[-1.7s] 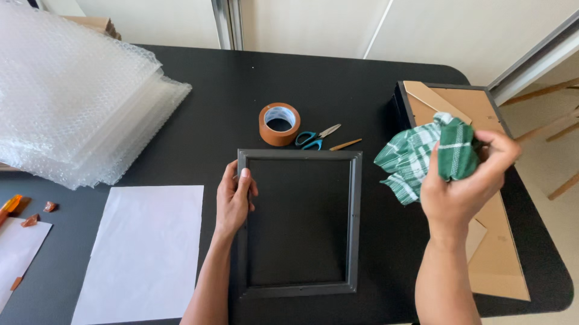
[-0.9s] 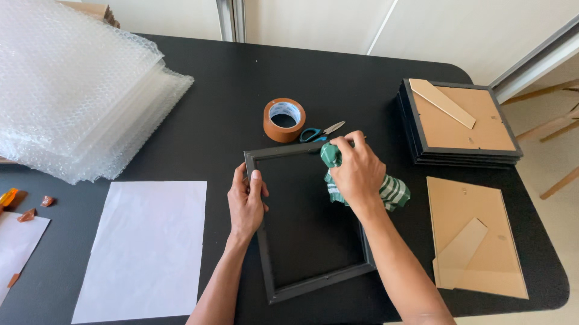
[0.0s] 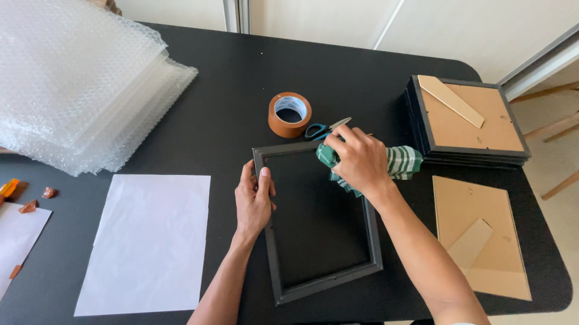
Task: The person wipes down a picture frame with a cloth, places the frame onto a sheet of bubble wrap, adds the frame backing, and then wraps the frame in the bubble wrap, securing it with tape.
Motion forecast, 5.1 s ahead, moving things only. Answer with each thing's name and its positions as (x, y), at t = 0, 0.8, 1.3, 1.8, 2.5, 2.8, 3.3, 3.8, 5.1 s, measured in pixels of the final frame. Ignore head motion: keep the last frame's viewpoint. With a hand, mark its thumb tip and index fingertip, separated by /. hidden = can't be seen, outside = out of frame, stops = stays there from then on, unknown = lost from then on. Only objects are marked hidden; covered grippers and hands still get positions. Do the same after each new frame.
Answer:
black picture frame: (317, 219) (310, 215) (312, 217) (311, 210) (312, 208) (317, 209) (309, 204) (311, 201) (304, 197)
green plaid cloth: (369, 162) (368, 160) (352, 158) (317, 171) (278, 198) (286, 180) (279, 184) (258, 182) (273, 221)
left hand: (265, 169)/(265, 161) (256, 167)/(257, 156) (258, 167)/(259, 156) (244, 166)/(256, 152) (226, 168)/(249, 151) (236, 169)/(258, 154) (241, 165)/(249, 150) (242, 165)/(249, 150) (234, 161)/(243, 148)
right hand: (340, 150)/(330, 147) (350, 145)/(335, 139) (332, 145)/(318, 136) (323, 156)/(322, 133) (269, 187)/(251, 178) (276, 160)/(262, 146) (277, 167)/(274, 146) (253, 172)/(255, 153) (265, 214)/(253, 207)

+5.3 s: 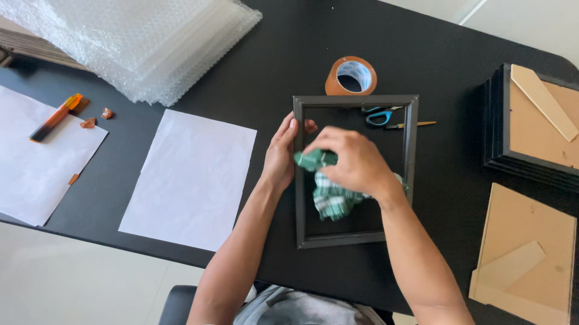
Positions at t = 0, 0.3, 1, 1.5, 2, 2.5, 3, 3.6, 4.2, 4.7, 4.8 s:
black picture frame: (355, 172) (359, 177) (360, 175) (361, 176) (354, 171) (354, 169) (349, 159) (341, 158) (342, 161) (339, 178) (341, 177)
green plaid cloth: (333, 185) (319, 148) (326, 171) (331, 168) (343, 192) (351, 220) (388, 239) (371, 259) (370, 263) (386, 274) (391, 278)
left hand: (294, 120)/(300, 107) (299, 130)/(303, 114) (283, 120)/(308, 110) (303, 124)/(311, 109) (297, 123)/(302, 109) (298, 124)/(303, 111) (290, 121)/(295, 107) (288, 123)/(286, 107) (293, 124)/(297, 113) (296, 136)/(296, 134) (296, 135)/(295, 140)
right hand: (323, 168)/(309, 154) (313, 135)/(303, 122) (317, 160)/(305, 151) (329, 153)/(316, 141) (344, 181)/(327, 168) (321, 218)/(303, 213) (374, 231)/(355, 213) (356, 247)/(348, 226) (355, 253)/(343, 233) (373, 275)/(362, 247) (381, 270)/(367, 248)

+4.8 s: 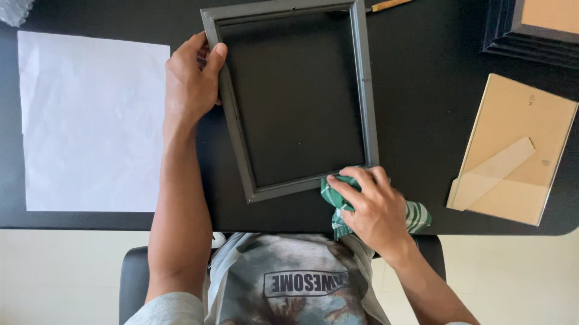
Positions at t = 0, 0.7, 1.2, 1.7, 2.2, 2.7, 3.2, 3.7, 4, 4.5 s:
black picture frame: (294, 97) (293, 98) (289, 94) (310, 119) (319, 121) (317, 110) (361, 97) (344, 92) (335, 106) (335, 107)
green plaid cloth: (360, 206) (393, 192) (390, 194) (402, 116) (432, 65) (417, 81) (494, 166) (421, 167) (381, 170) (408, 83)
left hand: (220, 45)/(222, 53) (223, 41)/(217, 55) (212, 34)/(206, 24) (238, 37)/(232, 25) (241, 36)/(236, 21) (225, 35)/(227, 13) outside (227, 5)/outside (228, 34)/(256, 18) (228, 27)/outside
right hand: (350, 199)/(332, 179) (380, 187)/(372, 163) (380, 188)/(372, 168) (397, 94)/(399, 74) (401, 39)/(393, 13) (445, 6)/(437, 1) (481, 144)/(505, 104) (349, 173)/(344, 175) (320, 177)/(317, 177) (453, 39)/(462, 17)

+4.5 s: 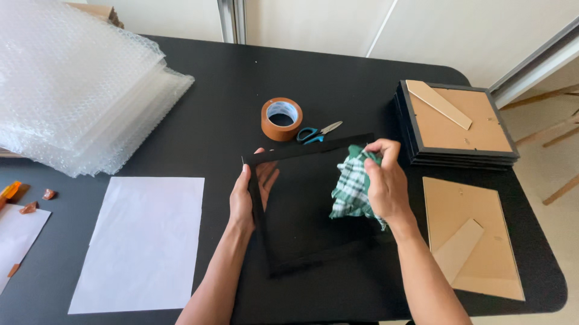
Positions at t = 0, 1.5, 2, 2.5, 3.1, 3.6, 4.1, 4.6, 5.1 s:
black picture frame: (317, 206) (322, 201) (327, 199) (331, 192) (324, 191) (320, 192) (322, 194) (315, 189) (312, 188)
green plaid cloth: (356, 185) (289, 203) (343, 182) (292, 205) (301, 222) (284, 207) (292, 214) (279, 214) (304, 222)
left hand: (246, 165)/(261, 150) (247, 162)/(253, 152) (254, 167)/(268, 148) (256, 168)/(268, 149) (249, 164)/(265, 144) (224, 163)/(262, 146) (243, 161)/(265, 145) stops
right hand: (370, 160)/(373, 150) (270, 171)/(268, 157) (346, 146)/(347, 134) (268, 180)/(259, 176) (280, 211)/(274, 209) (263, 196)/(258, 192) (268, 205)/(264, 199) (264, 219)/(265, 217) (292, 261)/(292, 261)

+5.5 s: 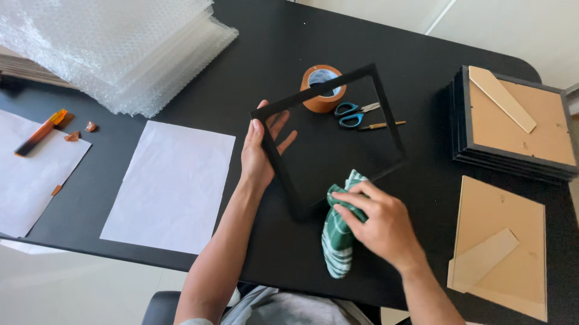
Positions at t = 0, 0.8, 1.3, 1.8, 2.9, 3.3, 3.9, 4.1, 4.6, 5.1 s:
black picture frame: (329, 140) (338, 123) (336, 121) (331, 127) (322, 147) (315, 159) (324, 176) (320, 175) (319, 170) (313, 174)
green plaid cloth: (342, 226) (368, 203) (412, 174) (406, 179) (398, 235) (436, 220) (422, 159) (432, 143) (430, 154) (418, 141)
left hand: (255, 120)/(263, 102) (247, 125)/(255, 106) (240, 122)/(249, 102) (239, 120)/(250, 101) (396, 179)/(390, 150) (394, 190)/(384, 153) (392, 234)/(394, 177) (392, 230)/(394, 173) (389, 223)/(396, 171) (382, 220)/(390, 195)
right hand: (336, 209)/(332, 198) (351, 191)/(351, 179) (398, 160)/(402, 149) (398, 167)/(400, 155) (394, 202)/(394, 192) (436, 196)/(444, 180) (414, 156)/(415, 151) (417, 146)/(414, 138) (431, 139)/(433, 132) (345, 135)/(342, 128)

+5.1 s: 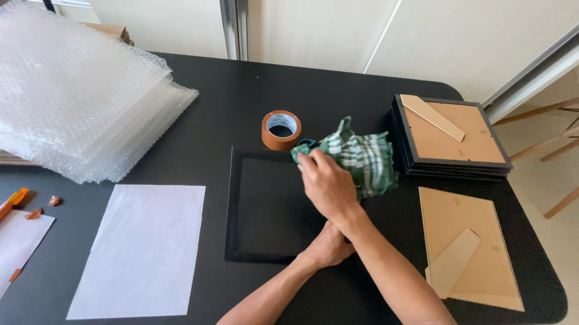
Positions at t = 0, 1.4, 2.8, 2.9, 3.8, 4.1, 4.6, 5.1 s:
black picture frame: (285, 208) (292, 182) (289, 215) (288, 218) (297, 222) stops
green plaid cloth: (355, 162) (384, 179) stops
small wooden-handled knife: (345, 152) (345, 152) (345, 152) (345, 152) (345, 152) (331, 155) (296, 174) (287, 174)
left hand: (355, 239)/(357, 214) (329, 259)/(342, 216) (230, 216)/(224, 204) (227, 220)/(222, 208) (274, 201)/(270, 179) (276, 197)/(273, 176) stops
right hand: (302, 167)/(298, 161) (359, 192)/(357, 192) (369, 238)/(352, 219) (363, 227)/(358, 208) (320, 169)/(316, 163) (335, 157)/(332, 154) (300, 175)/(300, 173) (293, 177)/(293, 177)

